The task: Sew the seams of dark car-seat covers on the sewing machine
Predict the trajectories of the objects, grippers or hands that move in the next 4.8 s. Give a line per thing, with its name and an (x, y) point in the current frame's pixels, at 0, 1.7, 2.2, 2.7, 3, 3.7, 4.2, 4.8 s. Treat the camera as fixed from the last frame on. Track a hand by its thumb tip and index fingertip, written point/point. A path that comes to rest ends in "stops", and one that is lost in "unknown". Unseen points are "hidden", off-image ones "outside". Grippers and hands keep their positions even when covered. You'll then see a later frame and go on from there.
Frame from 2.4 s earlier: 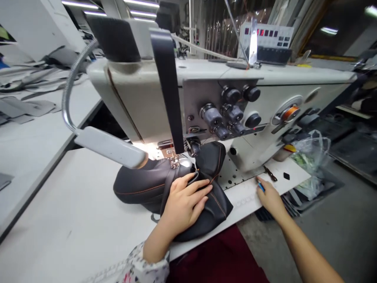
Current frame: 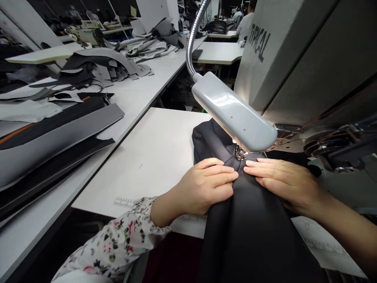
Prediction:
dark car-seat cover with orange stripe: (247, 200) (248, 185) (238, 178) (245, 191) (246, 189) (245, 186) stops
left hand: (226, 191)/(232, 193) (228, 188)/(241, 205) (194, 140)/(200, 154) (205, 208)/(240, 208) (221, 200)/(239, 195) (221, 186)/(238, 186) (222, 170)/(234, 174) (224, 172)/(238, 158)

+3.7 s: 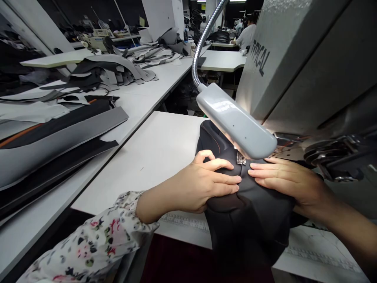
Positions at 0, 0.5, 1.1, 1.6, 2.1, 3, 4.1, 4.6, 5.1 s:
dark car-seat cover with orange stripe: (246, 193) (246, 191) (245, 190) (250, 193) (241, 186) (245, 188) (236, 178) (242, 175) (244, 175)
left hand: (221, 192)/(239, 192) (223, 176)/(235, 180) (225, 177)/(239, 164) (213, 199)/(230, 208) (226, 203)/(243, 194) (223, 189)/(241, 187) (220, 205)/(239, 196) (228, 190)/(238, 192) (224, 188)/(232, 194)
right hand: (271, 191)/(257, 185) (269, 172)/(256, 169) (282, 229)/(257, 214) (299, 243)/(276, 233) (266, 220)/(250, 217) (278, 196)/(255, 194) (249, 207)/(238, 205) (247, 210)/(237, 192) (246, 217)/(237, 193)

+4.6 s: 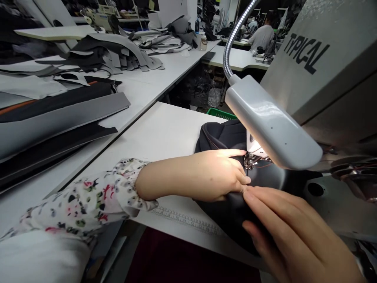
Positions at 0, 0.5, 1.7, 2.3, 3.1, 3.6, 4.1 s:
dark car-seat cover with orange stripe: (250, 179) (252, 180) (235, 169) (245, 173) (235, 163) (231, 161) (230, 164)
left hand: (232, 193)/(242, 195) (228, 190)/(236, 197) (249, 187)/(244, 187) (249, 187)/(250, 186) (251, 196)/(255, 183) (238, 181)/(243, 183) (240, 182)/(248, 182)
right hand: (255, 217)/(247, 198) (250, 223)/(245, 198) (271, 201)/(255, 183) (273, 194)/(259, 178) unknown

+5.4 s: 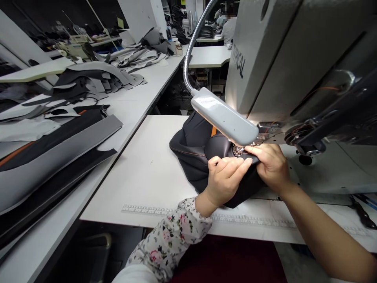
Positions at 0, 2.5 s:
left hand: (242, 167)/(252, 161) (271, 219)/(244, 173)
right hand: (264, 157)/(245, 149) (260, 193)/(259, 171)

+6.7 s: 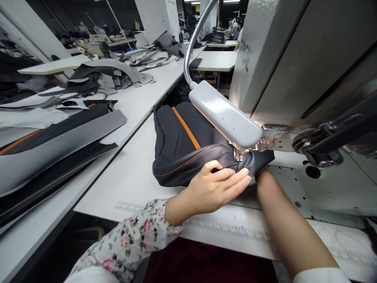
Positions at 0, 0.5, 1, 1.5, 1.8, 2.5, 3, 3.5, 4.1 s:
dark car-seat cover with orange stripe: (203, 149) (199, 146) (206, 149) (192, 154) (217, 177) (216, 174) (210, 168) (202, 164) (195, 150)
left hand: (235, 185)/(248, 179) (239, 172)/(250, 171) (183, 166)/(182, 160) (168, 148)/(157, 163) (188, 172)/(184, 161) (251, 225)/(236, 185) (257, 248)/(233, 190) (227, 208)/(238, 185) (237, 185)/(233, 185)

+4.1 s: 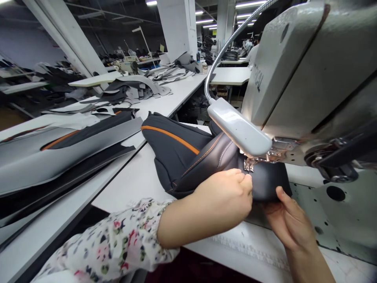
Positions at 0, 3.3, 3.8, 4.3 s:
dark car-seat cover with orange stripe: (206, 157) (187, 189) (207, 192) (207, 191)
left hand: (247, 196)/(243, 197) (235, 196)/(233, 197) (264, 260)/(251, 200) outside/(250, 207)

